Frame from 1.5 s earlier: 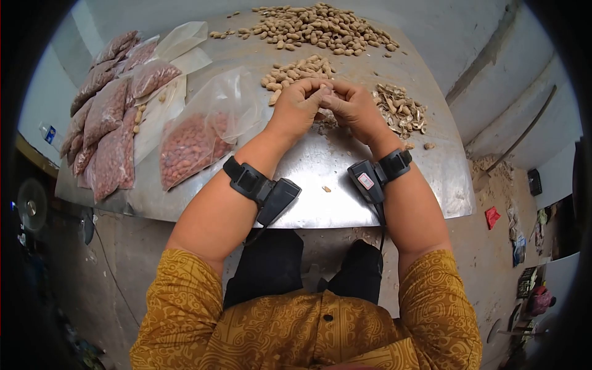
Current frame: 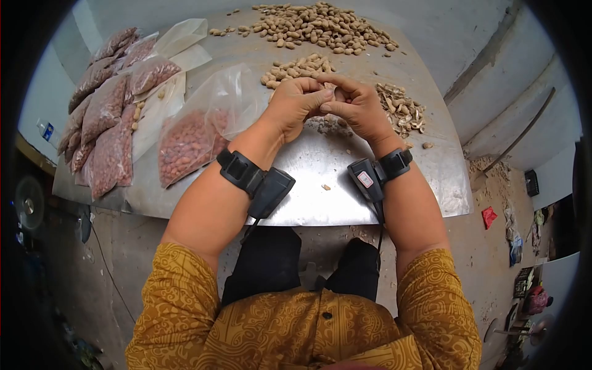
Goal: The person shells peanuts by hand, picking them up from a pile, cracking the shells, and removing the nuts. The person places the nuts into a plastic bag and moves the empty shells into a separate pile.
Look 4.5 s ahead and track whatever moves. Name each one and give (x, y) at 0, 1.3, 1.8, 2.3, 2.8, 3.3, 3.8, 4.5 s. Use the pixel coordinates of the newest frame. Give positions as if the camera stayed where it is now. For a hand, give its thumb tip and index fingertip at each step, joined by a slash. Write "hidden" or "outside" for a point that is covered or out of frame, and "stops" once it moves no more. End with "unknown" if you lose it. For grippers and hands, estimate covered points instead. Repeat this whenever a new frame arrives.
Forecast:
peanut in shell: (329, 90) (336, 92) (338, 80) hidden hidden hidden hidden hidden
peanut in shell: hidden hidden hidden hidden (312, 79) (332, 83) (333, 84) (323, 80)
left hand: (330, 90)/(332, 91) (334, 97)/(337, 84) (320, 75)/(321, 69) (301, 98)/(299, 86) (312, 83)/(309, 77) (330, 90)/(329, 81) (335, 89)/(335, 81) (321, 79)/(323, 89)
right hand: (324, 109)/(320, 81) (339, 86)/(337, 91) (340, 80)/(337, 84) (386, 70)/(375, 66) (356, 77)/(349, 70) (338, 82)/(331, 80) (333, 82)/(322, 85) (325, 87)/(318, 79)

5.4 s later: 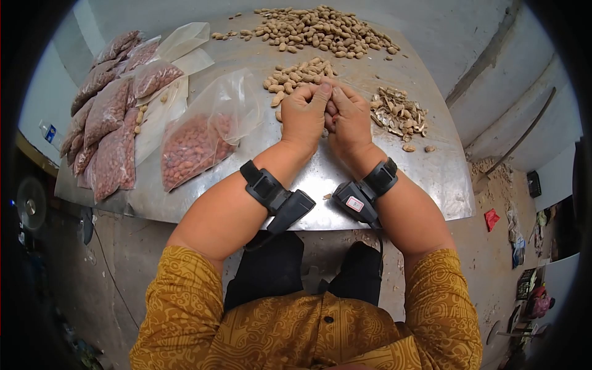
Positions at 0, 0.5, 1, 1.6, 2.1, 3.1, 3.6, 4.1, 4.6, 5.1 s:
peanut in shell: (327, 82) (333, 85) (340, 91) (380, 82) hidden hidden hidden hidden hidden hidden
peanut in shell: (279, 115) (279, 115) (279, 115) (279, 115) (296, 103) (330, 81) (335, 80) (338, 81) (331, 83) (333, 89)
left hand: (328, 85)/(335, 97) (329, 87)/(338, 96) (333, 89)/(331, 87) (335, 109)/(337, 91) (292, 128)/(287, 116) (326, 85)/(325, 73) (332, 89)/(331, 78) (334, 91)/(332, 80) (330, 87)/(329, 76) (336, 95)/(336, 85)
right hand: (334, 88)/(321, 83) (340, 86)/(332, 85) (344, 86)/(336, 94) (388, 81)/(385, 77) (384, 76)/(374, 75) (341, 85)/(335, 79) (345, 83)/(336, 73) (346, 84)/(340, 76) (340, 89)/(334, 78) (342, 83)/(336, 79)

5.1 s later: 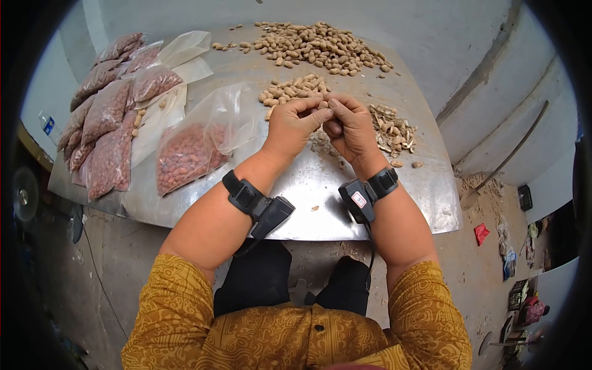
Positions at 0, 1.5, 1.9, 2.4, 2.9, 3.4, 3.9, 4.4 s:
handful of red peanut kernels: hidden hidden hidden hidden hidden (334, 122) (341, 120) (347, 118)
left hand: (327, 111)/(328, 102) (322, 105)/(325, 115) (319, 101)/(325, 109) (313, 101)/(320, 108) (317, 105)/(323, 105) (320, 107)/(321, 99) (328, 124)/(332, 113) (341, 130)/(344, 112)
right hand: (333, 100)/(328, 96) (323, 113)/(317, 101) (327, 105)/(319, 96) (330, 104)/(318, 94) (332, 99)/(327, 99) (336, 98)/(327, 107) (365, 95)/(355, 93) (380, 101)/(345, 88)

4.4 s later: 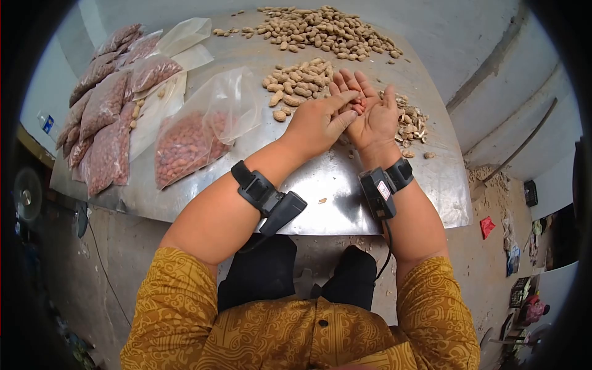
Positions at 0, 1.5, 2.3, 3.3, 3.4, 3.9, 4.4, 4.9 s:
handful of red peanut kernels: (357, 105) (310, 107) hidden hidden hidden hidden hidden hidden
left hand: (351, 117)/(354, 97) (286, 82)/(315, 78) (349, 96)/(349, 77) (354, 126)/(359, 104) (355, 130)/(356, 103) (353, 141)/(358, 123) (356, 147)/(363, 129) (353, 150)/(359, 130)
right hand: (393, 87)/(355, 72) (363, 87)/(342, 80) (340, 97)/(318, 94) (244, 46)/(232, 67) (250, 44)/(241, 62) (296, 96)/(294, 90) (282, 100)/(283, 95) (283, 109)/(287, 99)

